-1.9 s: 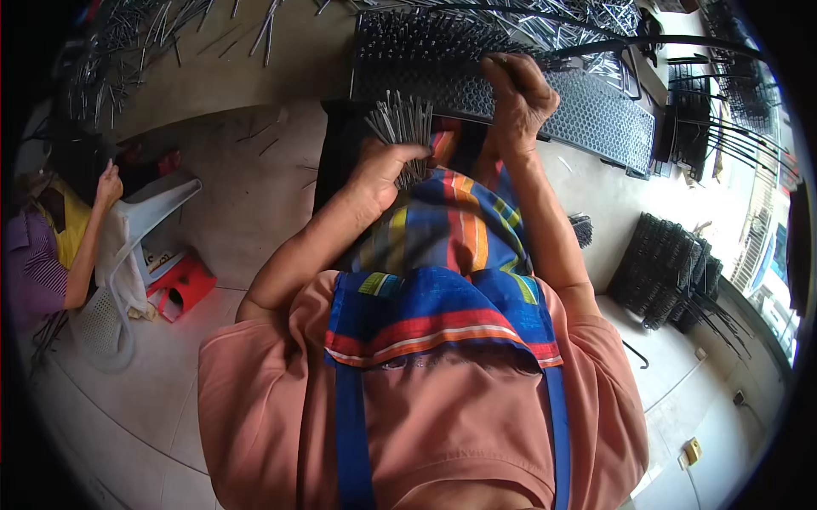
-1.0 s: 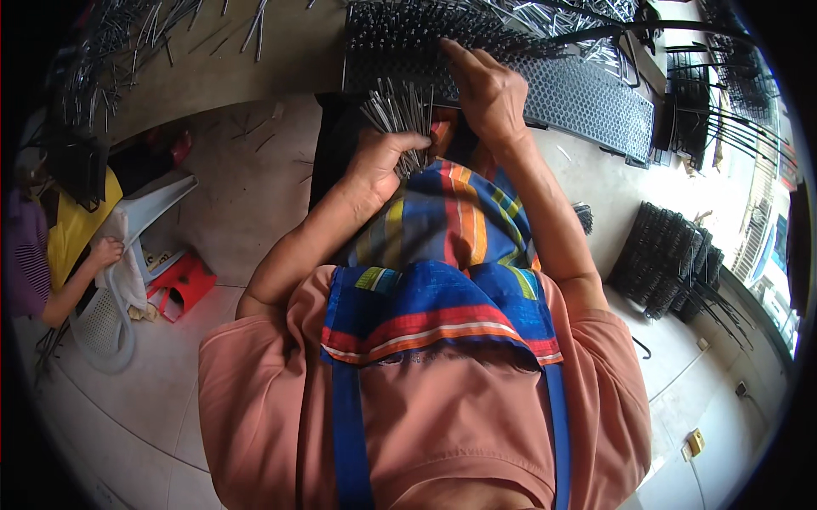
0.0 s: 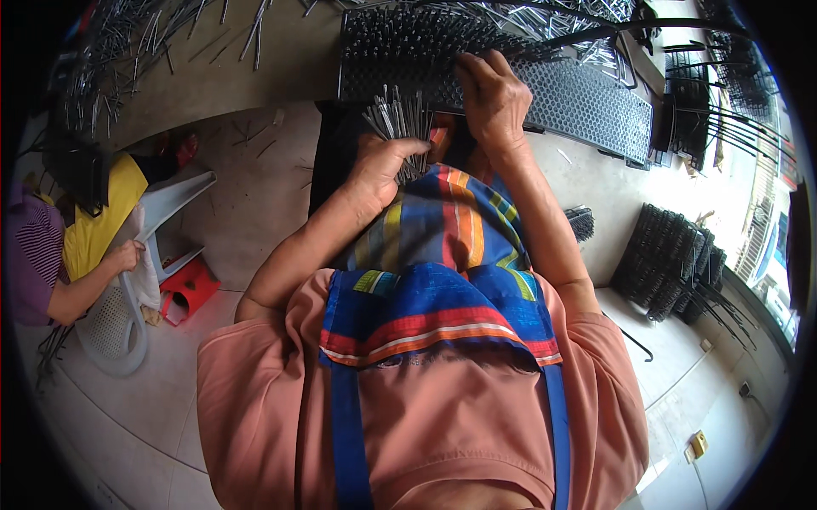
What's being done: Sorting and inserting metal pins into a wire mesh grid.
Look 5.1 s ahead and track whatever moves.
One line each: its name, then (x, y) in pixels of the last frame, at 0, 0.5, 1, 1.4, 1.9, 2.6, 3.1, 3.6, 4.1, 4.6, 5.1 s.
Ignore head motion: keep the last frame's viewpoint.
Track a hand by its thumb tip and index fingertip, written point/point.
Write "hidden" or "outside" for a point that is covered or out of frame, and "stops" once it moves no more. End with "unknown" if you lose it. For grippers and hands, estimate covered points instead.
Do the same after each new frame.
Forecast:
bundle of metal pins: (403, 127) (392, 131) (404, 135) (407, 133) (388, 138) (351, 140) (347, 138) (347, 136) (353, 133) stops
left hand: (425, 145)/(424, 126) (421, 148)/(420, 132) (426, 160)/(429, 143) (423, 152)/(425, 136) (417, 157)/(419, 137) (376, 150)/(375, 140) (371, 146)/(372, 138) (370, 147)/(368, 131) (380, 144)/(379, 131) (378, 141)/(377, 128) (387, 138)/(385, 119)
right hand: (466, 68)/(467, 61) (477, 94)/(478, 94) (493, 64)/(495, 59) (475, 62)/(476, 53) (433, 118)/(437, 125) (408, 60)/(408, 53) (376, 58)/(374, 49) (366, 57)/(369, 48) (406, 53)/(405, 50) (389, 60)/(391, 52) (387, 98)/(390, 97)

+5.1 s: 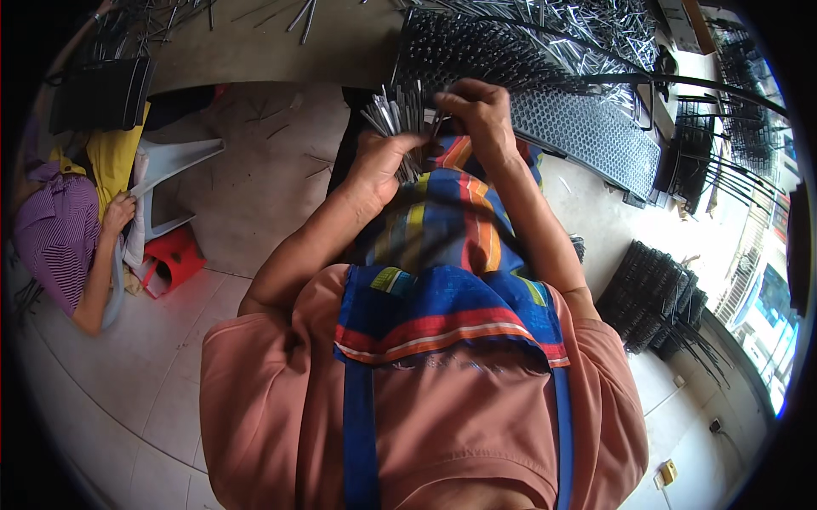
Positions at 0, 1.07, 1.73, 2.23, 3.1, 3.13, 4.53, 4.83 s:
bundle of metal pins: (400, 124) (406, 124) (408, 127) (421, 130) (423, 130) (424, 131) (434, 139) (430, 140)
left hand: (428, 136)/(429, 118) (432, 135)/(432, 121) (441, 143)/(441, 128) (441, 144)/(444, 133) (445, 143)/(451, 139) (445, 142)/(451, 137) (453, 156)/(459, 149) (452, 162)/(457, 150)
right hand: (437, 97)/(438, 98) (461, 74)/(467, 68) (487, 88)/(489, 92) (495, 71)/(503, 67) (479, 75)/(479, 57) (477, 77)/(477, 58) (518, 88)/(519, 82) (502, 86)/(504, 78)

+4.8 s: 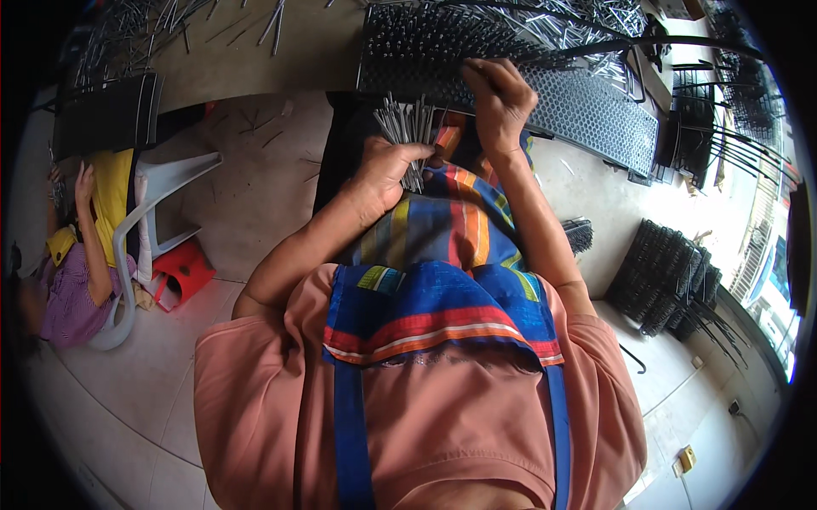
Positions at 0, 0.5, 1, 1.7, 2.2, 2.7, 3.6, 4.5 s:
left hand: (430, 154)/(435, 142) (428, 140)/(433, 127) (434, 141)/(435, 127) (433, 136)/(435, 129) (434, 125)/(437, 116) (450, 138)/(451, 122) (441, 153)/(445, 136) (441, 140)/(445, 133)
right hand: (471, 70)/(472, 61) (458, 63)/(460, 54) (493, 76)/(494, 76) (482, 67)/(487, 61) (478, 68)/(474, 51) (452, 115)/(453, 117) (513, 75)/(515, 72) (500, 74)/(506, 65)

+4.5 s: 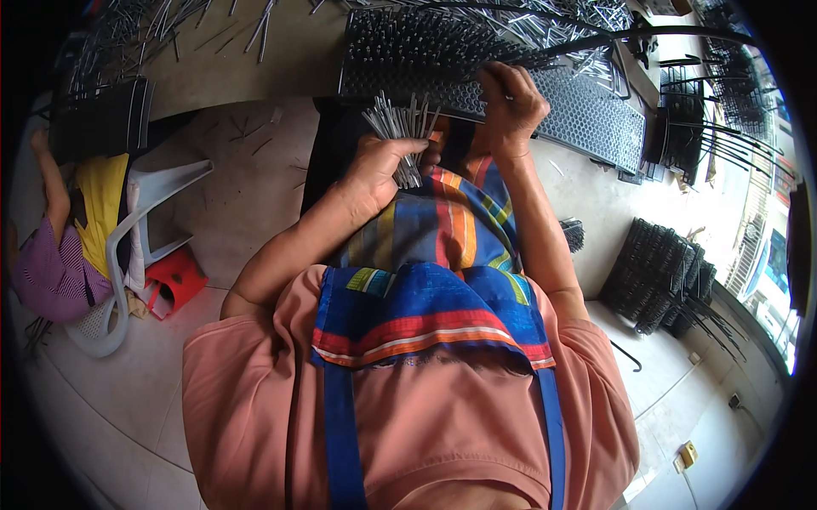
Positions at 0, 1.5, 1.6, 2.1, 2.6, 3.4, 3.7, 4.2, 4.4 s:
bundle of metal pins: (402, 131) (344, 136) (343, 134) (344, 134) (354, 149) (347, 133) (373, 126) (377, 152) (368, 144)
left hand: (426, 143)/(429, 135) (367, 142)/(369, 133) (364, 138)/(365, 129) (374, 129)/(377, 122) (379, 155)/(382, 148) (375, 136)/(378, 126) (400, 133)/(404, 119) (399, 162)/(403, 154) (394, 155)/(398, 149)
right hand: (484, 76)/(489, 66) (355, 61)/(360, 53) (354, 62)/(361, 55) (380, 94)/(383, 96) (393, 60)/(393, 52) (385, 75)/(391, 69) (392, 106)/(392, 103) (428, 49)/(429, 49) (428, 48)/(429, 45)

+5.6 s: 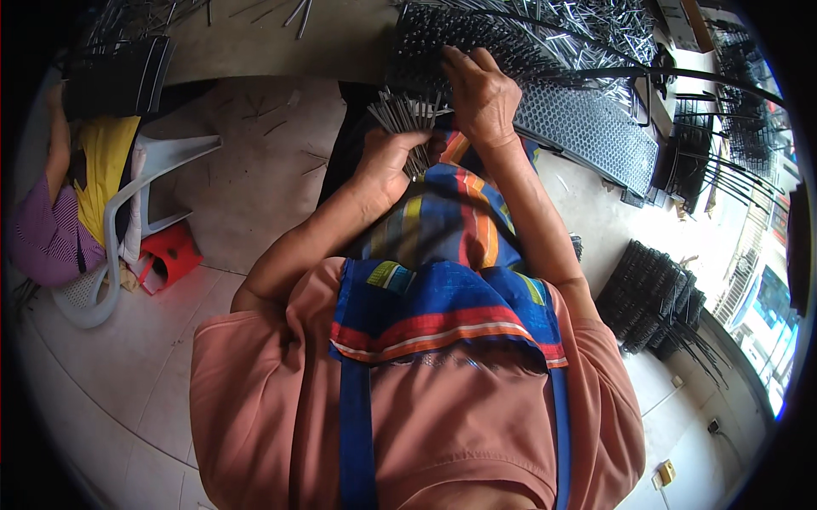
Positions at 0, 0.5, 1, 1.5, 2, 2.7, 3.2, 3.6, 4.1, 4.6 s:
bundle of metal pins: (407, 124) (403, 119) (410, 123) (412, 119) (419, 121) (423, 125) (424, 125) (434, 125) stops
left hand: (432, 132)/(434, 120) (438, 123)/(439, 113) (439, 132)/(443, 126) (441, 127)/(443, 118) (451, 130)/(454, 118) (447, 136)/(451, 127) (446, 137)/(449, 128) (462, 134)/(465, 126) (453, 137)/(459, 130) (457, 134)/(466, 125)
right hand: (451, 67)/(453, 57) (470, 87)/(473, 93) (482, 69)/(486, 66) (469, 68)/(470, 59) (470, 90)/(473, 81) (496, 79)/(503, 75) (481, 76)/(482, 65) (479, 104)/(481, 104) (521, 81)/(523, 76) (501, 90)/(504, 80)

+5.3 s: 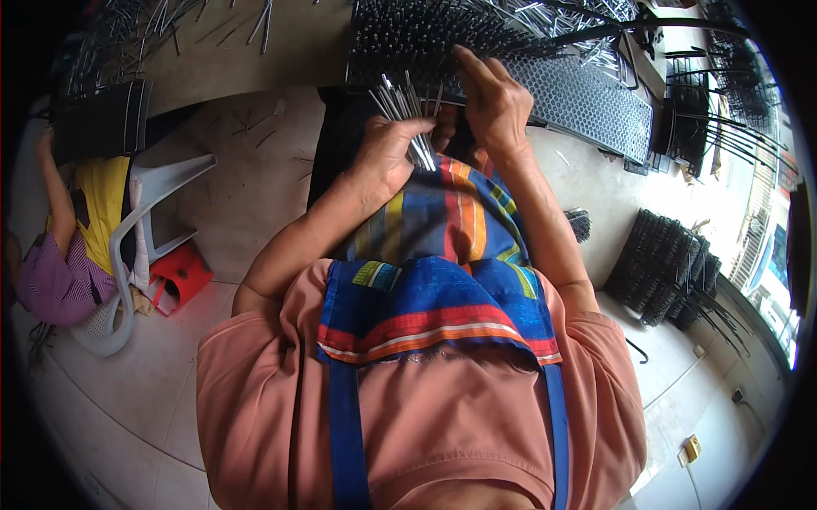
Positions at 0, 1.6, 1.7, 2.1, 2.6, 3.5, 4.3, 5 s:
bundle of metal pins: (407, 113) (405, 125) (403, 125) (358, 130) (348, 130) (350, 128) (368, 133) (362, 130)
left hand: (433, 122)/(442, 110) (428, 132)/(434, 121) (429, 133)/(435, 123) (380, 132)/(382, 123) (370, 132)/(372, 118) (371, 131)/(375, 122) (392, 136)/(395, 124) (381, 141)/(385, 123)
right hand: (465, 72)/(462, 51) (439, 110)/(443, 114) (433, 114)/(436, 119) (399, 48)/(399, 41) (378, 65)/(374, 58) (368, 46)/(371, 38) (392, 102)/(395, 106) (409, 52)/(412, 47)

